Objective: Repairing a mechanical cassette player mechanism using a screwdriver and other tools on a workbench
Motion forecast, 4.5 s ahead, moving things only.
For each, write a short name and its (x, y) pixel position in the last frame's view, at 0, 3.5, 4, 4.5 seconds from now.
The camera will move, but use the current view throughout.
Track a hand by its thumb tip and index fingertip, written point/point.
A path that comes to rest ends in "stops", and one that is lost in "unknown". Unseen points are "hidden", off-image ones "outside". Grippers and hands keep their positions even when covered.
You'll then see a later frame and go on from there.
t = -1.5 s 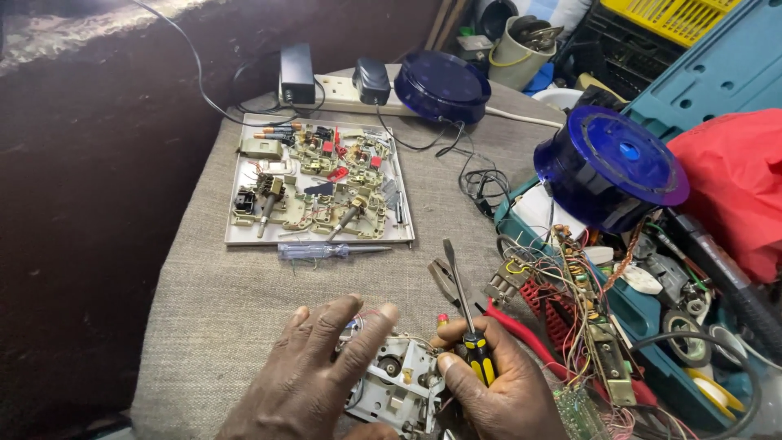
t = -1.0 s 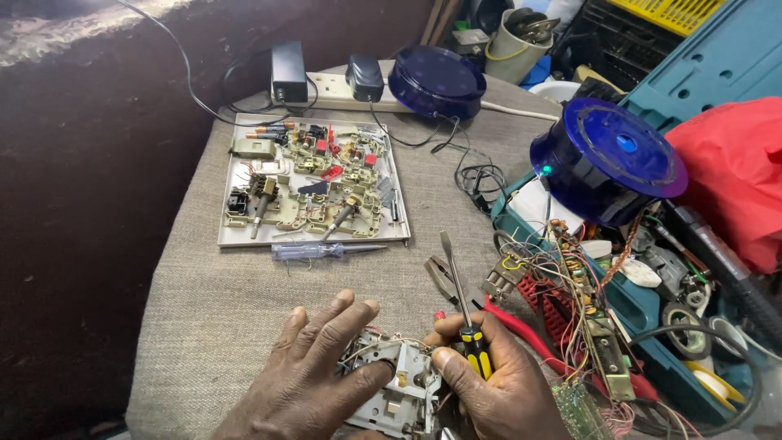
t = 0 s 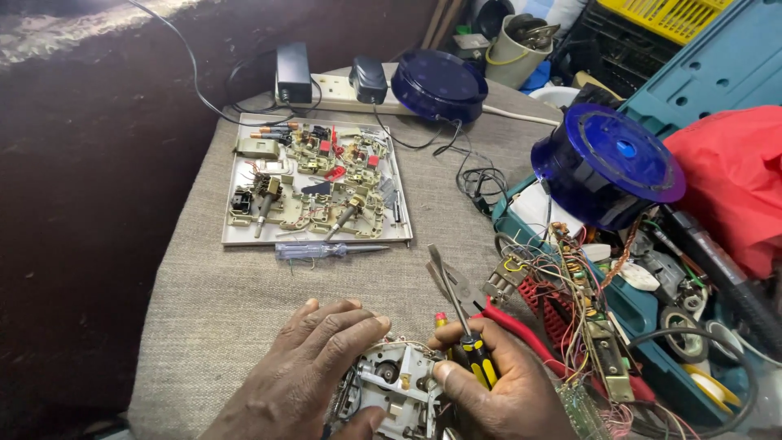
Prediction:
yellow and black flathead screwdriver: (469, 337) hidden (509, 394) (507, 382)
grey metal cassette mechanism: (391, 391) (390, 306) stops
left hand: (385, 411)/(384, 326) (345, 302)/(361, 308) (346, 296)/(358, 299) (348, 296)/(350, 310)

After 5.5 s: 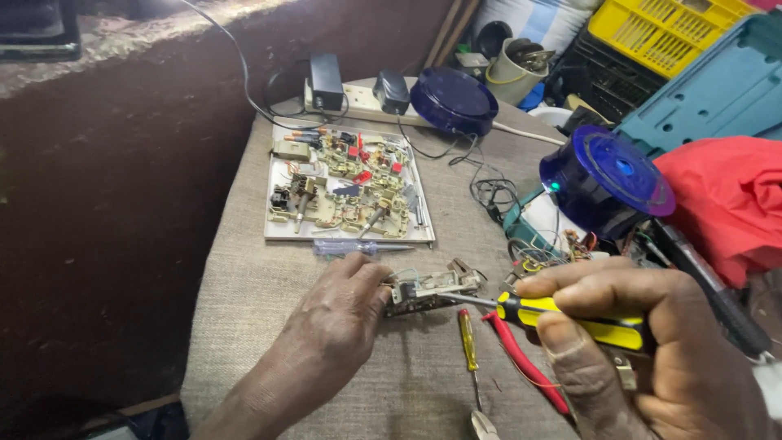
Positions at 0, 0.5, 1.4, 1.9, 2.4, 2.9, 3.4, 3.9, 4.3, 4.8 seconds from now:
yellow and black flathead screwdriver: (506, 306) (500, 306) (548, 299) (533, 294) (530, 303) (527, 313) (555, 357) (533, 351) (526, 351) (523, 347)
grey metal cassette mechanism: (424, 292) (421, 287) (420, 283) (420, 281) (422, 281) (424, 282) (404, 339) (399, 335) stops
left hand: (387, 290)/(394, 283) (383, 293)/(391, 285) (386, 292)/(388, 254) (393, 296)/(391, 256) (392, 290)/(392, 251) (411, 263)/(407, 243) (396, 278)/(405, 285) (391, 274)/(395, 279) stops
right hand: (556, 310)/(574, 298) (556, 330)/(576, 312) (617, 272)/(630, 252) (589, 271)/(608, 256) (581, 276)/(604, 259) (575, 277)/(591, 257) (602, 283)/(601, 258) (575, 279)/(578, 260) (567, 281)/(570, 262) (567, 279)/(570, 260)

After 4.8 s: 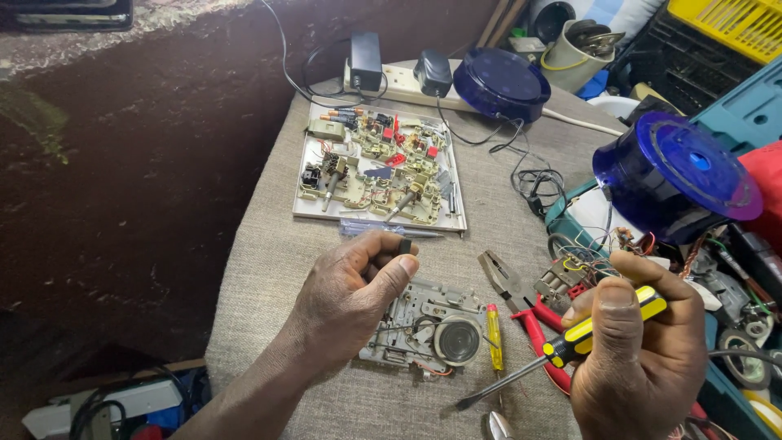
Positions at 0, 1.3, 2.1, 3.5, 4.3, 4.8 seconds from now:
yellow and black flathead screwdriver: (555, 353) (529, 305) (526, 309) stops
left hand: (413, 262)/(419, 263) (412, 261)/(417, 265) (410, 264)/(416, 271) (391, 245)/(416, 238) (390, 244)/(409, 235) (404, 248)/(417, 254)
right hand: (614, 282)/(620, 261) (595, 296)/(616, 274) (570, 298)/(611, 286) (563, 292)/(599, 283) (564, 297)/(594, 286) (563, 298)/(597, 289)

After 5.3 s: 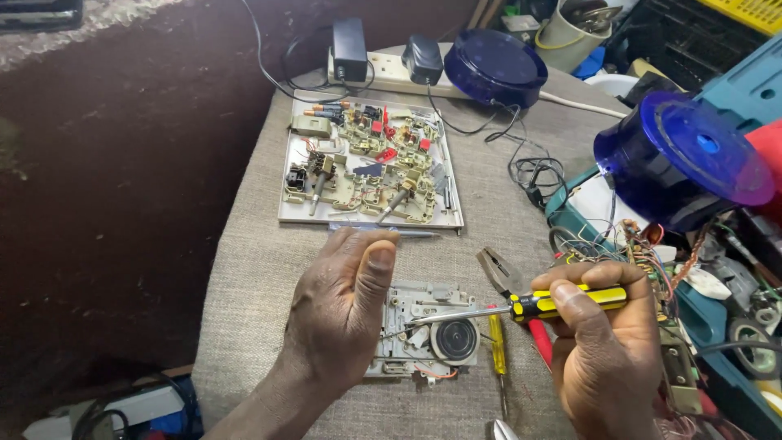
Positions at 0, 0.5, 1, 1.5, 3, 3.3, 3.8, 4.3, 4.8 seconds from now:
yellow and black flathead screwdriver: (519, 307) (520, 310) (538, 323) (533, 335) (505, 375) (502, 371) (505, 366) (535, 336) (535, 285)
left hand: (383, 251)/(404, 247) (387, 251)/(404, 261) (379, 248)/(401, 234) (376, 245)/(402, 232) (388, 254)/(404, 266) (385, 252)/(402, 239) (387, 247)/(404, 254) (380, 237)/(407, 234) (377, 397)/(382, 230)
right hand: (563, 293)/(595, 282) (571, 299)/(611, 279) (512, 320)/(504, 310) (506, 338)/(495, 331) (463, 353)/(465, 352) (456, 352)/(459, 349) (462, 347)/(463, 342) (487, 334)/(498, 316) (497, 284)/(483, 294)

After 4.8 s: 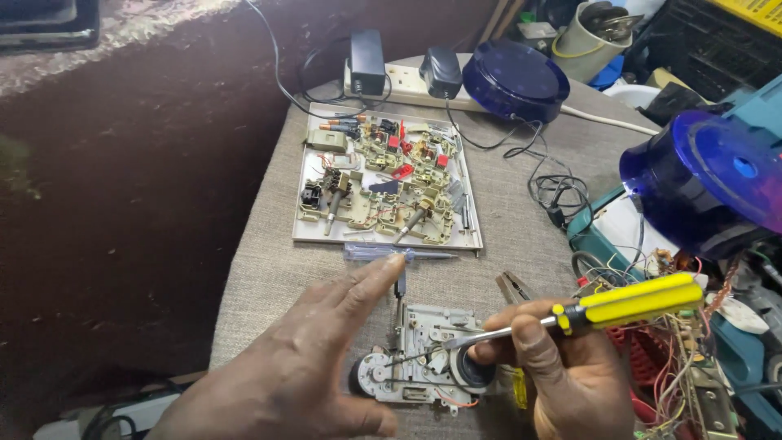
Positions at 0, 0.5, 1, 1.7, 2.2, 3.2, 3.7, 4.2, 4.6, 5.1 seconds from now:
yellow and black flathead screwdriver: (561, 319) (540, 309) (540, 318) (536, 317) (533, 314) (534, 317) (532, 319) (531, 322) (536, 322) (533, 328)
left hand: (392, 433)/(400, 257) (394, 431)/(398, 249) (401, 415)/(393, 247) (401, 411)/(394, 246) stops
right hand: (520, 316)/(504, 325) (498, 315)/(508, 287) (494, 324)/(509, 313) (487, 323)/(508, 313) (512, 318)/(509, 308) (500, 318)/(486, 320) (495, 318)/(480, 322) (493, 321)/(478, 324) (502, 320)/(500, 320) (496, 327)/(500, 320)

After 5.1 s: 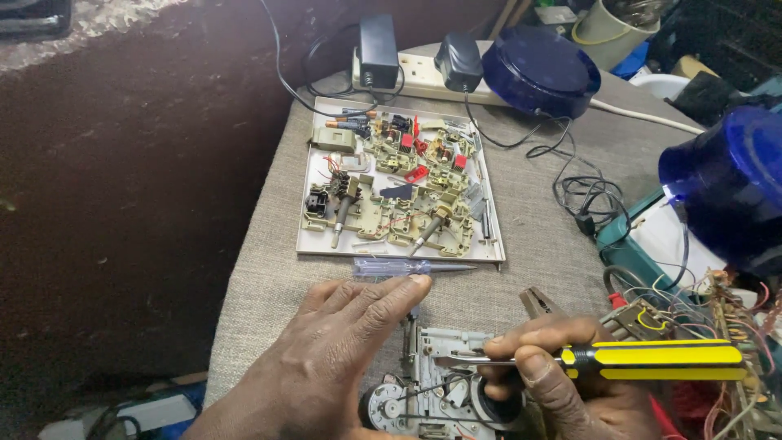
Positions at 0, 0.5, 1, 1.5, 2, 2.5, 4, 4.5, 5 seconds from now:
yellow and black flathead screwdriver: (568, 362) (560, 400) (558, 416) (549, 431) (567, 424) (559, 427) (555, 432) (555, 428) (564, 421)
right hand: (524, 358)/(529, 350) (510, 385)/(518, 369) (509, 401)/(514, 387) (491, 416)/(500, 402) (538, 438)/(521, 387) (501, 407)/(512, 399) (498, 432)/(507, 402) (503, 415)/(510, 398) (516, 404)/(525, 389)

